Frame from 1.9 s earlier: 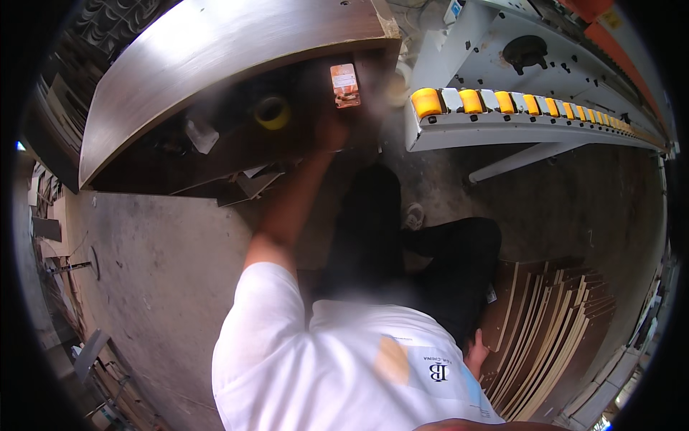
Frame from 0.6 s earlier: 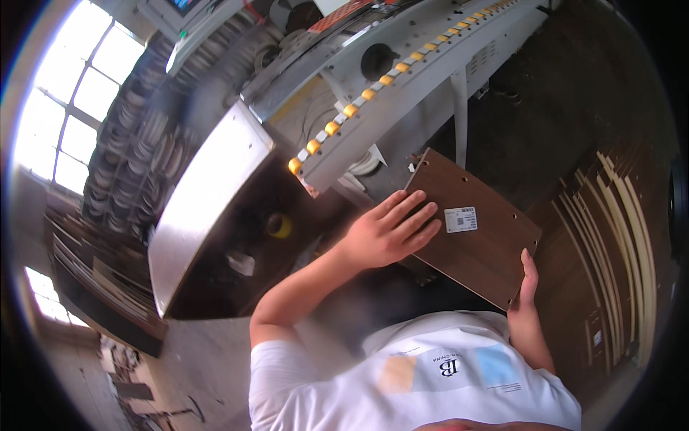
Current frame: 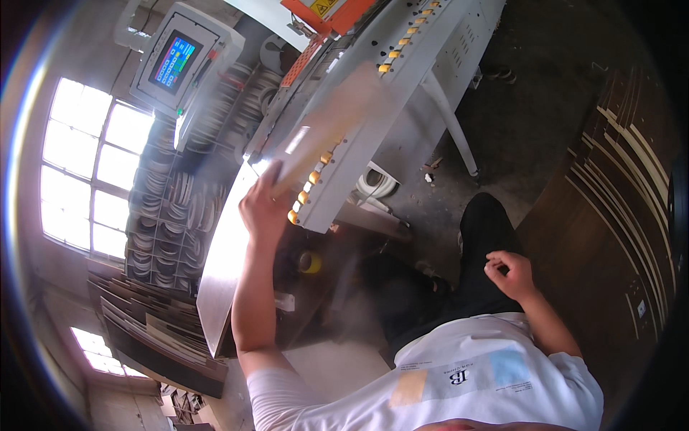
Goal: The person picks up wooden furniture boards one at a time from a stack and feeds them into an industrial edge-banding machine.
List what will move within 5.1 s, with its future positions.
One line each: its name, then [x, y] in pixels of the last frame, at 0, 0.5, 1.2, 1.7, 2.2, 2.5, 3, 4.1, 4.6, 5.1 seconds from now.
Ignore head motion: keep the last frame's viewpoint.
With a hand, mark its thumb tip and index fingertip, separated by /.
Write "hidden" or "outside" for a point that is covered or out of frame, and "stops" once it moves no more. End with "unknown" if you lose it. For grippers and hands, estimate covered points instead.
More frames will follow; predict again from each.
small brown rectangular board with label: [323, 127] [294, 116] [316, 82] [342, 55] hidden hidden hidden hidden hidden hidden
narrow short brown board: [638, 309] [638, 309] [638, 309] [638, 309] [638, 309] [641, 302] [594, 255] [534, 243] [440, 249] [344, 140]
left hand: [279, 187]/[278, 164] [292, 155]/[279, 139] [312, 111]/[299, 105] [330, 83]/[322, 71] [351, 103]/[346, 95] [355, 102]/[348, 96] [354, 102]/[346, 96] [462, 207]/[466, 199] [435, 272]/[450, 249] [343, 202]/[334, 175]
right hand: [489, 267]/[491, 259] [485, 271]/[486, 266] [480, 269]/[482, 265] [478, 266]/[479, 261] [588, 249]/[598, 241] [620, 278]/[633, 287] [578, 274]/[592, 241] [545, 232]/[532, 224] [477, 238]/[454, 241] [477, 232]/[469, 216]

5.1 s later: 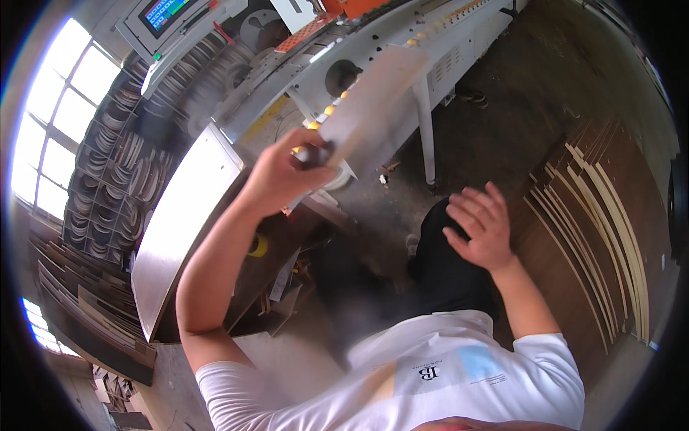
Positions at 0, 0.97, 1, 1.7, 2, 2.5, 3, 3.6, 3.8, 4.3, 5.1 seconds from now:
narrow short brown board: [368, 105] [277, 73] [277, 73] [304, 55] [327, 33] hidden hidden hidden hidden hidden hidden
left hand: [327, 176]/[322, 146] [261, 93]/[257, 85] [261, 93]/[256, 85] [299, 88]/[288, 71] [323, 66]/[311, 47] [399, 242]/[444, 201] [426, 335]/[538, 349] [433, 336]/[520, 372] [429, 325]/[504, 367] [384, 273]/[392, 277] [396, 265]/[401, 270]
right hand: [453, 227]/[452, 210] [434, 247]/[434, 235] [434, 247]/[434, 235] [431, 249]/[431, 237] [431, 246]/[432, 233] [426, 246]/[426, 235] [435, 248]/[435, 236] [437, 241]/[439, 231] [495, 205]/[499, 198] [609, 179]/[596, 190] [594, 215]/[587, 224]

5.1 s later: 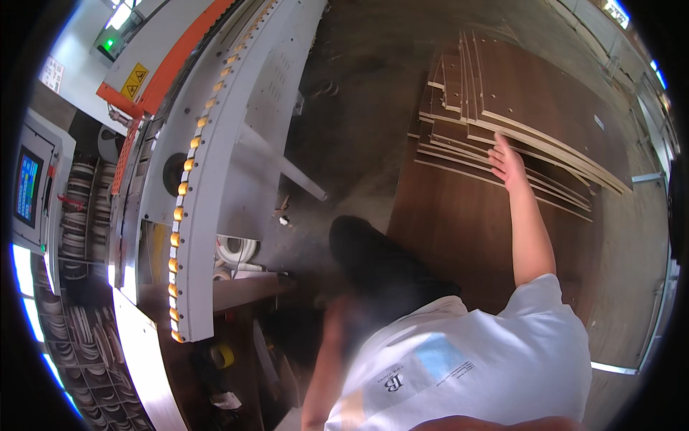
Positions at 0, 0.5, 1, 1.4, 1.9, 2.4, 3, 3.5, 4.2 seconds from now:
large brown board with drilled holes: [551, 102] [553, 103] [547, 115] [548, 125] [541, 134] [511, 166] [448, 207] [271, 240] [178, 297]
left hand: [339, 300]/[348, 298] [340, 301]/[347, 298] [341, 300]/[347, 296] [344, 300]/[351, 302] [380, 274]/[386, 268] [411, 246]/[422, 230] [336, 335]/[339, 305] [285, 423]/[268, 399] outside
right hand: [498, 134]/[497, 143] [486, 125]/[498, 96] [492, 153]/[504, 133] [527, 178]/[520, 182] [534, 182]/[532, 187] [515, 229]/[494, 215] [554, 229]/[540, 211] [433, 205]/[398, 191] [212, 298]/[214, 283]

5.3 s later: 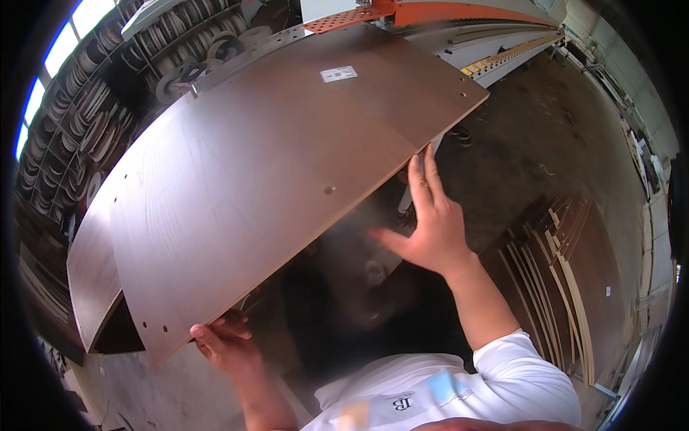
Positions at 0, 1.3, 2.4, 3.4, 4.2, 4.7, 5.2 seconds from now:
large brown board with drilled holes: [278, 162] [533, 44] stops
large plain brown board with label: [594, 275] [591, 276] [560, 302] [526, 292] [389, 223] [282, 236] [260, 221]
left hand: [191, 333]/[220, 322] [367, 310]/[368, 303] [480, 296]/[479, 298] [431, 316]/[445, 301] [250, 387]/[250, 346] [165, 388]/[169, 370] [132, 351]/[146, 328]
right hand: [376, 229]/[418, 152] [570, 262]/[558, 263] [495, 313]/[482, 317] [547, 370]/[550, 354] [524, 280]/[504, 256] [458, 213]/[419, 198] [400, 160]/[379, 167]

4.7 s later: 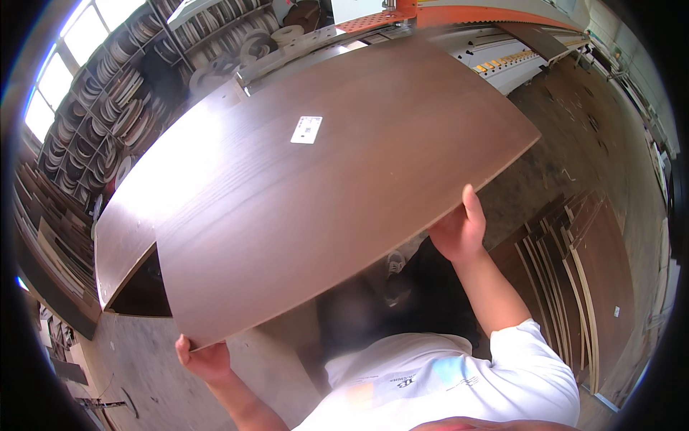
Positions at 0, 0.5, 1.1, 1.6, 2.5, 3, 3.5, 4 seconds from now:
large plain brown board with label: [318, 172] [297, 144] [295, 144] [325, 128] [547, 42] stops
large brown board with corner holes: [605, 280] [605, 280] [605, 280] [605, 280] [605, 280] [608, 285] [605, 285] [595, 291]
left hand: [179, 337]/[187, 319] [154, 297]/[173, 278] [178, 316]/[169, 305] [214, 294]/[199, 284] [374, 301]/[377, 292] [382, 305]/[382, 296] [389, 305]/[387, 295] [389, 307]/[390, 297]
right hand: [469, 185]/[435, 172] [418, 137]/[402, 146] [373, 223]/[407, 164] [406, 185]/[453, 131] [524, 223]/[518, 220] [579, 261]/[568, 260] [575, 268]/[567, 272] [567, 302]/[564, 297]

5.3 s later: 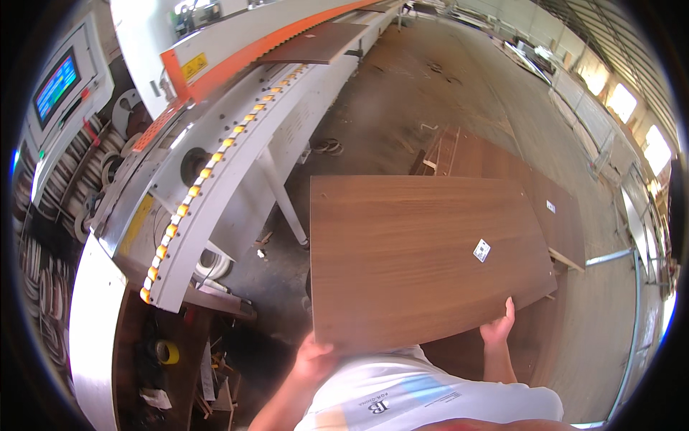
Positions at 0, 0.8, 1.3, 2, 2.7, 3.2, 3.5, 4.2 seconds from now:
large brown board with corner holes: [431, 259] [217, 274] [147, 300] [137, 298] [141, 278] [161, 240] [179, 215] [179, 215]
left hand: [329, 347]/[339, 323] outside/[208, 411] outside outside outside [178, 427]/[188, 405] [195, 369]/[206, 365] [296, 350]/[294, 345]
right hand: [511, 298]/[499, 287] [375, 246]/[349, 243] [238, 249]/[233, 238] [241, 282]/[238, 237] [233, 299]/[223, 238] [251, 238]/[254, 179] [272, 235]/[273, 191] [385, 264]/[389, 249]

